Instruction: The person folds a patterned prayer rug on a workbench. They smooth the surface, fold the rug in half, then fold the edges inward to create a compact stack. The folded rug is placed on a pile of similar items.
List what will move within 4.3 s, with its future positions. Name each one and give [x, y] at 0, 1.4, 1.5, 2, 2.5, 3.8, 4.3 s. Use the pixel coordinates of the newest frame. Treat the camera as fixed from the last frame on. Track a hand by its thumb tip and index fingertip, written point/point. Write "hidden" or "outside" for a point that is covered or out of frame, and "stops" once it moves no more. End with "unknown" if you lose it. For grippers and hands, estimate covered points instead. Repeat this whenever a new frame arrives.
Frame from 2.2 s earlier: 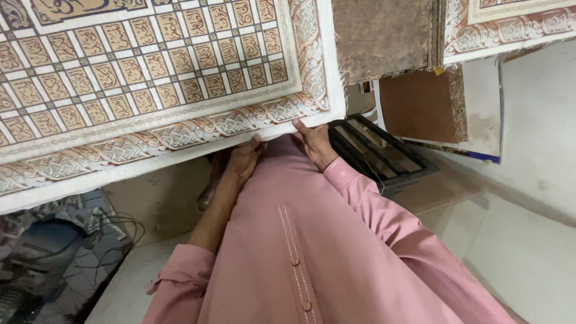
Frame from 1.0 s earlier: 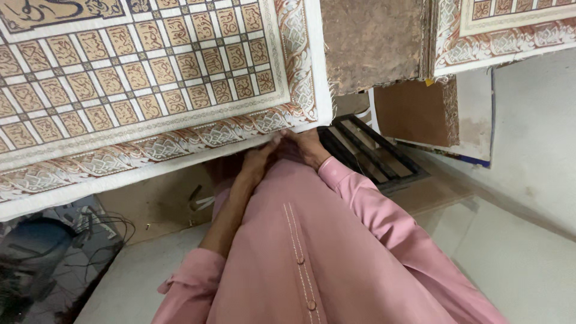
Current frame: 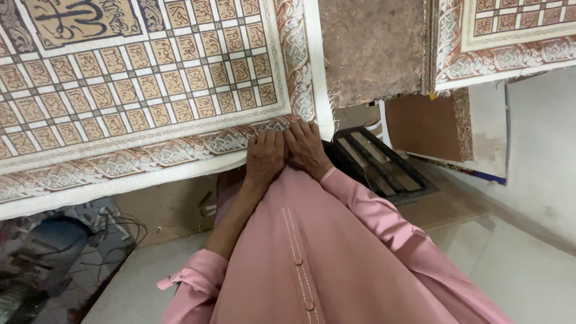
patterned prayer rug with calligraphy: [148, 81] [151, 91] [157, 90] [154, 83] [148, 75] [58, 53] [52, 55]
left hand: [281, 142]/[279, 139] [283, 157]/[279, 143] [282, 153]/[280, 140] [282, 148]/[283, 137] [281, 145]/[283, 135] outside outside
right hand: [285, 144]/[286, 133] [296, 146]/[308, 128] [299, 137]/[322, 115] [309, 129]/[312, 113] [321, 111]/[313, 109] [338, 101]/[333, 88] [338, 99]/[338, 92]

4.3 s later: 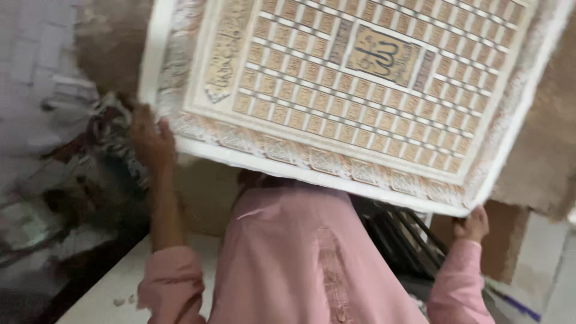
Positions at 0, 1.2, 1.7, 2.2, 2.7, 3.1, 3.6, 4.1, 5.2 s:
patterned prayer rug with calligraphy: [356, 76] [365, 103] [351, 102] [343, 84] stops
left hand: [162, 118]/[145, 103] [321, 149]/[319, 124] [314, 143]/[321, 121] [371, 166]/[371, 137] [292, 146]/[267, 116] [301, 122]/[282, 92] [294, 137]/[273, 103] [222, 137]/[200, 104] [257, 149]/[240, 110]
right hand: [477, 193]/[476, 187] [318, 201]/[338, 162] [310, 177]/[342, 144] [384, 151]/[406, 136] [382, 153]/[409, 140] [387, 154]/[414, 139] [389, 153]/[416, 138] [391, 152]/[419, 138] [394, 150]/[422, 136]

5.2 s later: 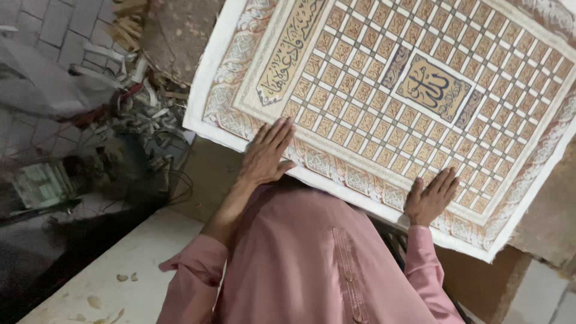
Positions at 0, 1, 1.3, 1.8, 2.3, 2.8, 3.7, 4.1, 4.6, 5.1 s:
patterned prayer rug with calligraphy: [396, 99] [393, 94] [388, 84] [371, 86] [370, 98] [371, 99] [372, 105] [373, 97] [381, 95] [386, 99]
left hand: [292, 156]/[281, 115] [202, 90]/[203, 95] [209, 83]/[214, 86] [210, 114]/[209, 116] [214, 121]/[209, 128] [216, 119]/[216, 127] [215, 117]/[218, 116] [219, 106]/[220, 110] [213, 107]/[215, 104] [260, 95]/[244, 56]
right hand: [419, 177]/[448, 168] [412, 171]/[440, 157] [333, 149]/[354, 122] [262, 133]/[280, 106] [296, 128]/[322, 106] [296, 130]/[324, 109] [193, 150]/[219, 105] [215, 128]/[251, 92] [215, 139]/[230, 101] [294, 102]/[323, 79]

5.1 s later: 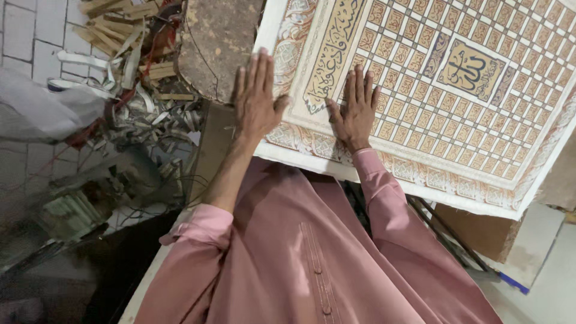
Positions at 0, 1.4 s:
right hand: [327, 98]/[353, 71] [315, 116]/[340, 91]

